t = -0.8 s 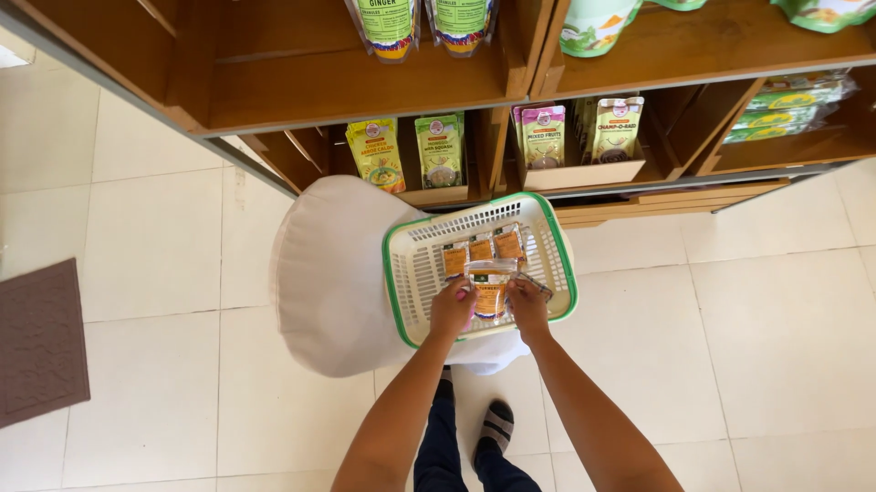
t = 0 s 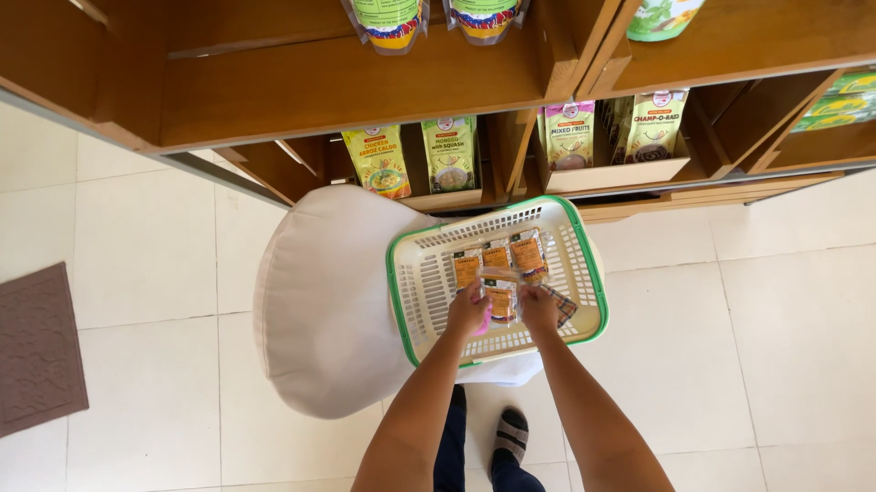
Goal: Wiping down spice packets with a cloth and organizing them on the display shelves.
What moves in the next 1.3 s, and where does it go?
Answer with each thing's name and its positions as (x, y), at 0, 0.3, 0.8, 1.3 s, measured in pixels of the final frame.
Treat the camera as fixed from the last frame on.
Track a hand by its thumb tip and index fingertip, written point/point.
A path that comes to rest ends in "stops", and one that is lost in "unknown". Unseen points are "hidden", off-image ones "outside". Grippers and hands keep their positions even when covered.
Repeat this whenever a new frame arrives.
orange-labeled clear spice packet: (500, 297) (494, 308) (514, 486) (514, 486)
pink cloth: (483, 318) (476, 318) (461, 434) (402, 445)
left hand: (491, 300)/(481, 281) (478, 295)/(468, 299) (460, 403)/(446, 376) (387, 457)/(409, 445)
right hand: (524, 291)/(524, 290) (507, 296)/(502, 291) (491, 388)/(475, 376) (436, 391)/(429, 382)

